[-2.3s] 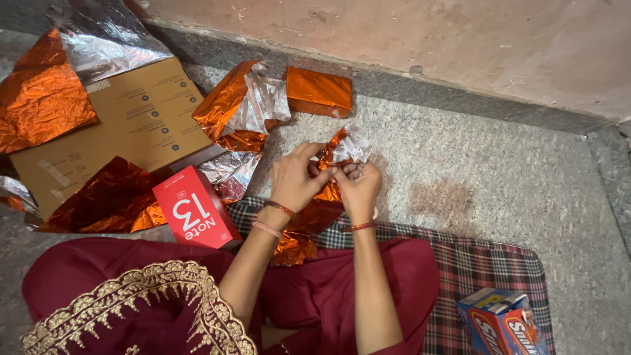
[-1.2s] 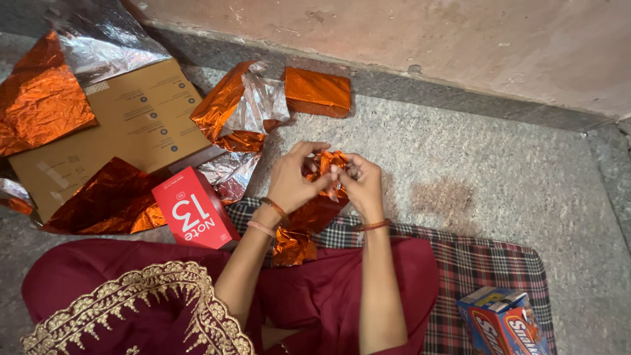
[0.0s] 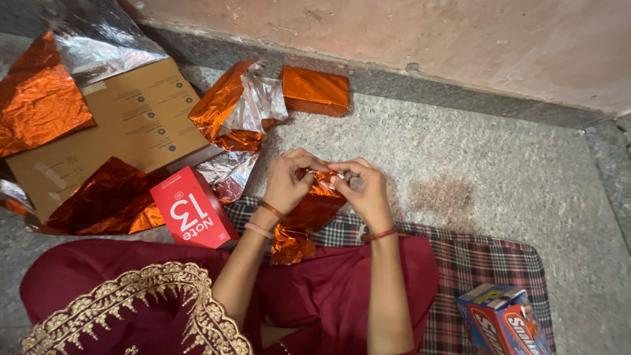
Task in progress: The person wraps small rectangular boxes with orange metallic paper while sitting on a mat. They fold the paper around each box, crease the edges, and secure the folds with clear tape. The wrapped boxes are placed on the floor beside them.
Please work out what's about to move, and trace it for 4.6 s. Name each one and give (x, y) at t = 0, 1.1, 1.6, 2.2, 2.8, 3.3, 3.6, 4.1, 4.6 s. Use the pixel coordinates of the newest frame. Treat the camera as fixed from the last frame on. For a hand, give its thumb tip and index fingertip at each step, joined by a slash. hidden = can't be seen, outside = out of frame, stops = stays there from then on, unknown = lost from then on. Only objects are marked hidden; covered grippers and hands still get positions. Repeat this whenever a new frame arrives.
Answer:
left hand: (311, 176)/(324, 168) (324, 179)/(322, 170) (322, 175)/(321, 171) (313, 195)/(318, 180) (316, 204)/(315, 181) (322, 210)/(328, 169) (325, 212)/(325, 178) (326, 213)/(327, 181) (327, 211)/(323, 188)
right hand: (333, 180)/(330, 165) (337, 180)/(337, 170) (334, 180)/(334, 172) (336, 185)/(335, 178) (337, 200)/(337, 183) (336, 202)/(336, 187) (353, 196)/(356, 184) (336, 196)/(337, 187) (364, 171)/(359, 171)

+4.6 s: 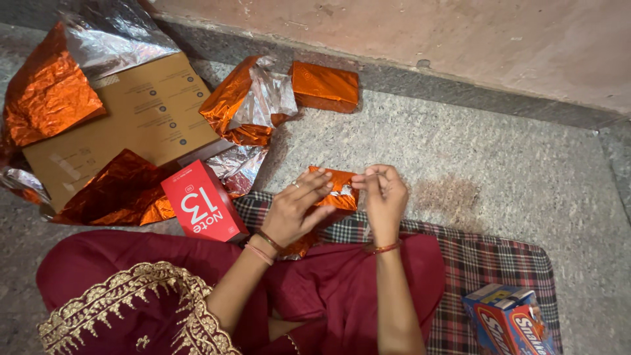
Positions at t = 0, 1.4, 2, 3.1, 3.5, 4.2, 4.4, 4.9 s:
left hand: (333, 209)/(328, 185) (329, 193)/(328, 185) (328, 190)/(327, 182) (333, 196)/(328, 187) (331, 196)/(329, 181) (332, 198)/(332, 181) (331, 196)/(331, 182) (328, 184)/(330, 175)
right hand: (370, 169)/(365, 169) (339, 198)/(340, 192) (337, 201)/(338, 193) (343, 186)/(346, 184) (339, 184)/(343, 182) (351, 176)/(357, 169) (336, 184)/(344, 176) (340, 187)/(342, 176)

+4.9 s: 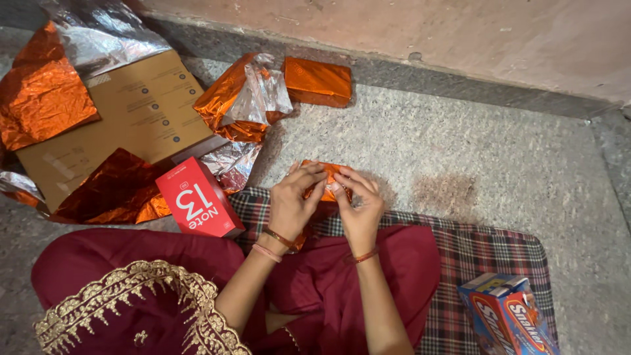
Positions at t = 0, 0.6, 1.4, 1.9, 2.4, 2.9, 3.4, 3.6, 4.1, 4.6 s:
small box wrapped in orange foil: (326, 189) (328, 188) (323, 175) (319, 167) (316, 168) (303, 174) (319, 166) (318, 167) stops
small crumpled orange and silver foil sheet: (243, 98) (243, 98) (243, 98) (243, 98) (243, 98) (243, 98) (249, 100) (238, 91) (235, 83) (244, 89)
left hand: (323, 183)/(324, 174) (323, 175)/(329, 152) (326, 165)/(325, 138) (317, 164)/(308, 130) (319, 184)/(318, 155) (321, 182)/(319, 164) (317, 190)/(321, 174) stops
right hand: (335, 186)/(337, 175) (335, 180)/(336, 168) (336, 173)/(340, 156) (329, 175)/(334, 156) (331, 176)/(329, 160) (280, 136)/(272, 128) (269, 134)/(272, 132) (270, 134)/(270, 133) (275, 110)/(275, 107) (296, 120)/(296, 118)

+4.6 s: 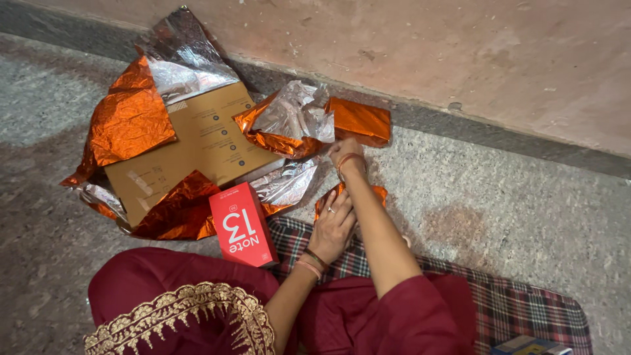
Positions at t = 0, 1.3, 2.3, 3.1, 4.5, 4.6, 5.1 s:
left hand: (354, 221)/(357, 206) (358, 220)/(358, 204) (360, 220)/(363, 198) (360, 221)/(362, 198) (359, 228)/(367, 207) (362, 226)/(369, 204) (372, 219)/(368, 192)
right hand: (332, 153)/(332, 150) (325, 160)/(325, 156) (336, 134)/(333, 138) (378, 199)/(376, 206) (367, 208)/(383, 209) stops

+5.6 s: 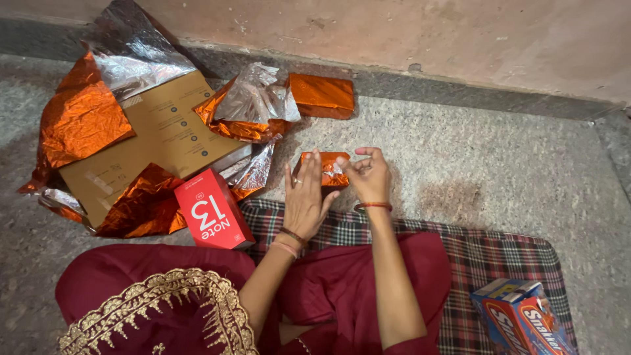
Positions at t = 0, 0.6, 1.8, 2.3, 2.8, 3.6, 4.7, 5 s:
small box wrapped in orange foil: (325, 172) (321, 174) (313, 177) (313, 177) (313, 177) (313, 177) (316, 168) (314, 168)
small crumpled orange and silver foil sheet: (247, 104) (247, 104) (244, 99) (253, 104) (251, 94) (218, 90) (255, 100) (255, 100)
left hand: (339, 191)/(317, 155) (314, 189)/(310, 165) (269, 147)/(265, 129) (261, 133)/(261, 121) (248, 117)/(242, 118) (252, 133)/(254, 114) (318, 183)/(304, 173) (317, 185)/(311, 166)
right hand: (341, 161)/(358, 155) (334, 168)/(338, 153) (281, 125)/(280, 117) (282, 132)/(282, 129) (282, 125)/(280, 123) (328, 148)/(329, 148) (320, 163)/(326, 159) (321, 164)/(326, 160)

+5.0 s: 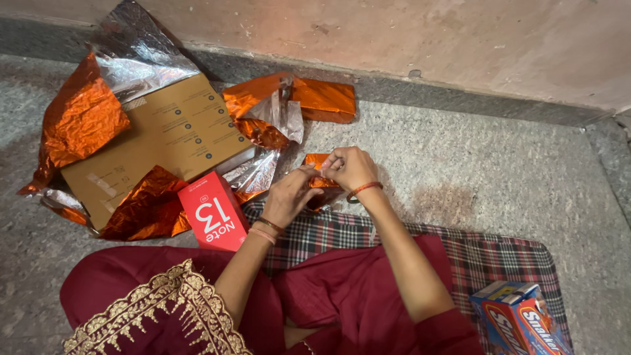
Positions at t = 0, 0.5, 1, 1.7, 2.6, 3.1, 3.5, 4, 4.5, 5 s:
small box wrapped in orange foil: (322, 177) (325, 177) (328, 179) (126, 276) stops
small crumpled orange and silver foil sheet: (264, 109) (264, 109) (264, 109) (264, 109) (264, 109) (264, 109) (589, 326) (471, 281) (345, 238) (358, 226)
left hand: (320, 193)/(315, 175) (319, 191)/(315, 180) (320, 192)/(313, 185) (310, 192)/(309, 178) (119, 281)/(100, 248) (69, 295)/(53, 271) unknown
right hand: (324, 173)/(328, 168) (322, 172)/(343, 148) (328, 156)/(344, 147) (415, 200)/(422, 194) (463, 258)/(488, 250) (451, 271)/(470, 266) (445, 276)/(461, 275) (427, 265)/(438, 262) (334, 270)/(338, 259) (321, 270)/(328, 263)

